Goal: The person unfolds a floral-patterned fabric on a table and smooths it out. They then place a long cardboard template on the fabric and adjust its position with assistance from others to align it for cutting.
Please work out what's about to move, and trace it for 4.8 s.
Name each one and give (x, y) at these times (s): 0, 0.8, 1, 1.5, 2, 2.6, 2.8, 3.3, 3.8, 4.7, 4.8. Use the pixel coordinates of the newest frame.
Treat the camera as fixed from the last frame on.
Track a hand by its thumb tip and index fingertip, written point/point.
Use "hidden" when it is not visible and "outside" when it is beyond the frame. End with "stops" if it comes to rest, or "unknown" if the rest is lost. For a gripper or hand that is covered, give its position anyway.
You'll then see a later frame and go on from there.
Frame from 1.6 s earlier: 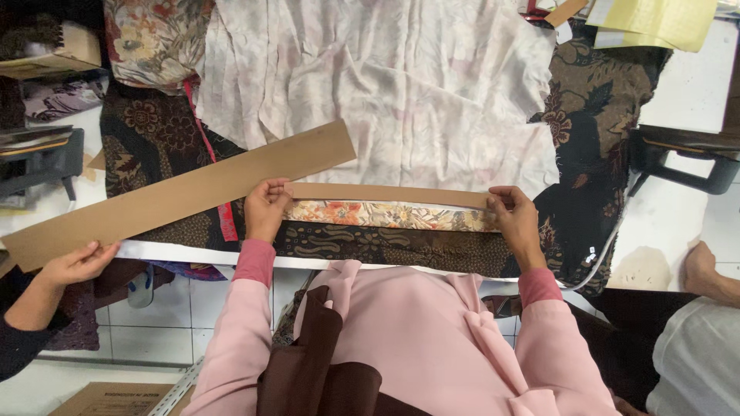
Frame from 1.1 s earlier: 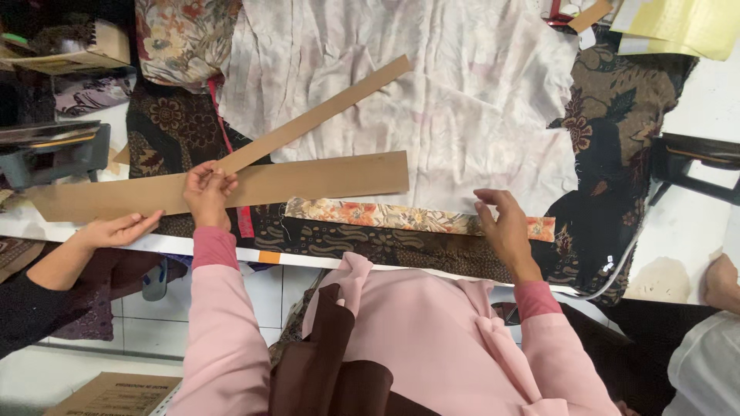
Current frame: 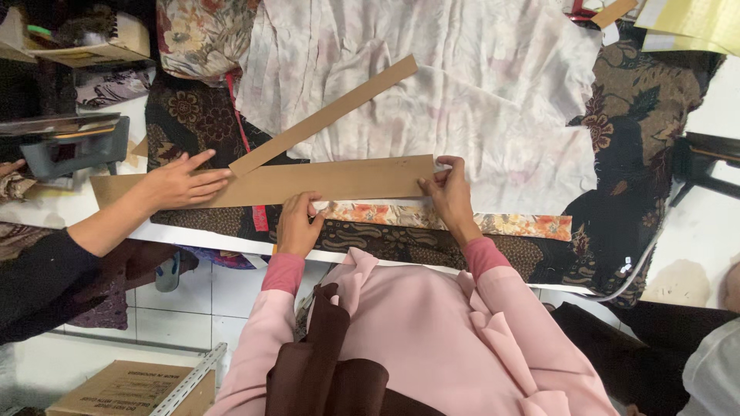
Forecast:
wide brown cardboard template: (268, 184) (350, 185) (369, 186) (390, 188) (389, 204) (398, 202) (401, 204) (398, 199) (399, 197) (403, 199) (405, 200)
floral fabric with pale reverse side: (423, 95) (419, 108) (425, 109) (433, 117) stops
left hand: (321, 216)/(317, 201) (323, 238)/(335, 231) (333, 242)/(341, 222) (311, 199)/(303, 164) (307, 192)/(310, 183) (314, 187)/(314, 173) (268, 177)/(264, 156) (304, 205)/(296, 172) (306, 206)/(302, 178) (322, 211)/(319, 182) (332, 228)/(334, 202)
right hand: (421, 181)/(438, 163) (512, 201)/(524, 195) (527, 213)/(537, 208) (560, 207)/(558, 208) (560, 221)/(562, 221) (562, 223)/(570, 222) (559, 222)/(569, 221) (563, 222)/(572, 223) (561, 220)/(571, 221) (566, 228)/(580, 221) (552, 234)/(557, 221)

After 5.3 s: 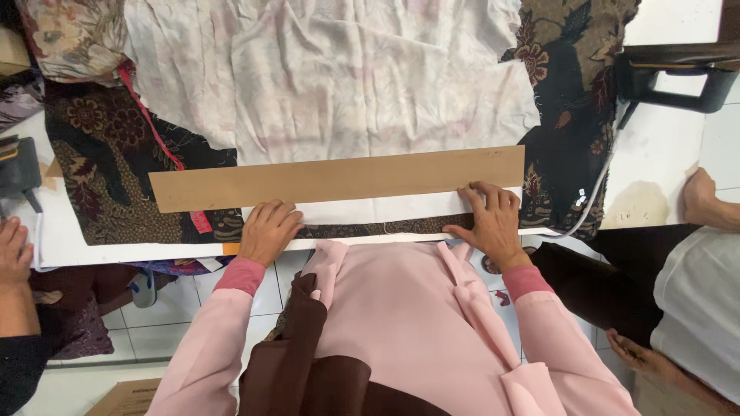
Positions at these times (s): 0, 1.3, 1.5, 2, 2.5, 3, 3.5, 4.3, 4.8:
floral fabric with pale reverse side: (340, 88) (341, 74) (340, 75) (342, 73) (347, 71) (344, 75) (339, 72) (338, 76) (348, 72)
left hand: (295, 225)/(296, 216) (290, 205)/(289, 192) (277, 197)/(273, 179) (357, 221)/(375, 196) (378, 233)/(386, 194) (343, 225)/(346, 183) (303, 199)/(302, 166) (286, 194)/(280, 163) (366, 236)/(370, 197)
right hand: (444, 230)/(463, 188) (481, 191)/(482, 183) (486, 181)/(492, 178) (483, 175)/(493, 170) (416, 232)/(418, 192) (423, 228)/(443, 183) (461, 208)/(491, 172) (462, 210)/(486, 172) (456, 214)/(476, 174)

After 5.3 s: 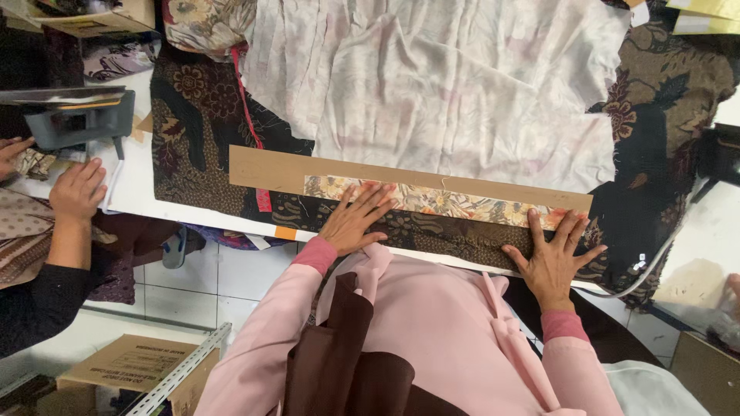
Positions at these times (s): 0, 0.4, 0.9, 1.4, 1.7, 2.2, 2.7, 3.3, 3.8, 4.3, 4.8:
floral fabric with pale reverse side: (435, 88) (435, 88) (426, 92) (426, 94) (426, 96) (426, 95) (423, 97) (431, 94) (426, 97) (426, 98) (422, 81)
left hand: (386, 237)/(394, 199) (380, 205)/(380, 196) (378, 202)/(388, 168) (374, 194)/(387, 170) (383, 201)/(388, 171) (379, 193)/(389, 171) (377, 188)/(388, 174) (377, 189)/(389, 174) (404, 204)/(404, 170) (413, 208)/(414, 178) (411, 205)/(414, 176)
right hand: (502, 249)/(531, 212) (517, 220)/(535, 201) (520, 216)/(528, 186) (514, 214)/(524, 188) (504, 223)/(521, 186) (511, 217)/(522, 187) (510, 213)/(520, 190) (510, 215)/(521, 189) (500, 217)/(516, 189) (489, 218)/(508, 189) (475, 217)/(495, 191)

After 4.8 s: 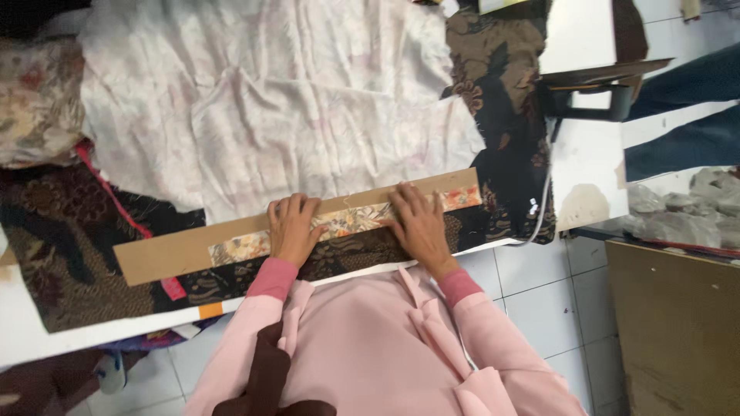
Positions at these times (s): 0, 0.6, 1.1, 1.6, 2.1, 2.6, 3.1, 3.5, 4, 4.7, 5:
wide brown cardboard template: (303, 222) (303, 222) (303, 222) (289, 220) (288, 218) (303, 216) (303, 216) (303, 216) (303, 222) (310, 217) (310, 219)
floral fabric with pale reverse side: (283, 116) (279, 114) (270, 130) (275, 132) (275, 132) (285, 131) (286, 130) (283, 124) (280, 125) stops
left hand: (326, 229)/(319, 201) (335, 246)/(327, 220) (321, 265)/(315, 247) (279, 243)/(271, 207) (286, 245)/(278, 214) (297, 264)/(300, 248) (302, 258)/(302, 252) (234, 193)/(226, 183) (285, 227)/(281, 209) (280, 217)/(272, 204) (288, 221)/(278, 207)
right hand: (387, 219)/(395, 190) (384, 228)/(387, 198) (390, 243)/(385, 225) (438, 190)/(427, 167) (446, 194)/(439, 180) (393, 250)/(388, 219) (394, 249)/(392, 227) (407, 157)/(409, 143) (411, 204)/(411, 177) (422, 189)/(430, 175) (426, 190)/(434, 175)

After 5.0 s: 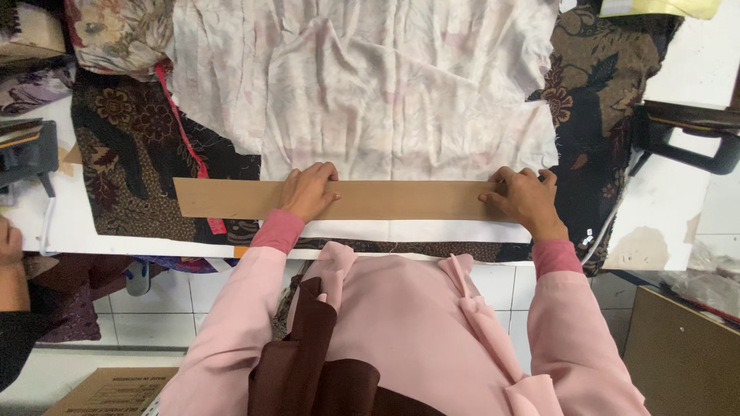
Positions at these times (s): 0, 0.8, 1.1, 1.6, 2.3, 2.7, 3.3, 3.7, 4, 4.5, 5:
wide brown cardboard template: (361, 200) (356, 197) (346, 199) stops
left hand: (339, 197)/(332, 180) (346, 241)/(346, 226) (331, 235)/(340, 225) (336, 231)/(343, 221) (293, 211)/(289, 206) (339, 229)/(337, 217) (342, 209)/(287, 199) (339, 207)/(282, 195) stops
right hand: (484, 198)/(496, 184) (503, 191)/(512, 176) (470, 233)/(478, 213) (467, 241)/(469, 223) (478, 220)/(487, 213) (477, 216)/(486, 210) (472, 214)/(482, 207) (475, 215)/(484, 209) (483, 215)/(491, 208) (501, 216)/(510, 208) (500, 216)/(510, 208)

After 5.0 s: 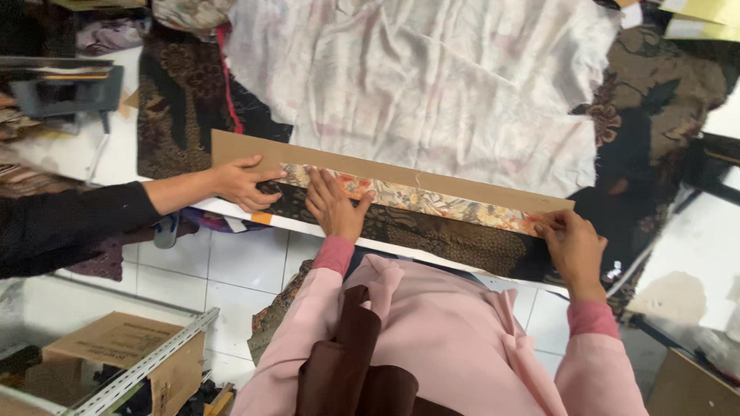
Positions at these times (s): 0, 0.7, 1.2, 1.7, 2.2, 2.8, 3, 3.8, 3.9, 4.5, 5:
floral fabric with pale reverse side: (421, 86) (404, 79) (413, 83) stops
left hand: (374, 193)/(320, 169) (389, 196)/(335, 172) (397, 200)/(333, 173) (396, 198)/(333, 173) (397, 196)/(335, 173) (393, 199)/(338, 173) (385, 198)/(338, 177) (365, 193)/(338, 185) (365, 194)/(334, 184) (366, 194)/(322, 175) (387, 202)/(322, 173)
right hand: (539, 227)/(551, 221) (539, 217)/(550, 218) (483, 233)/(488, 212) (427, 254)/(436, 207) (422, 256)/(427, 211) stops

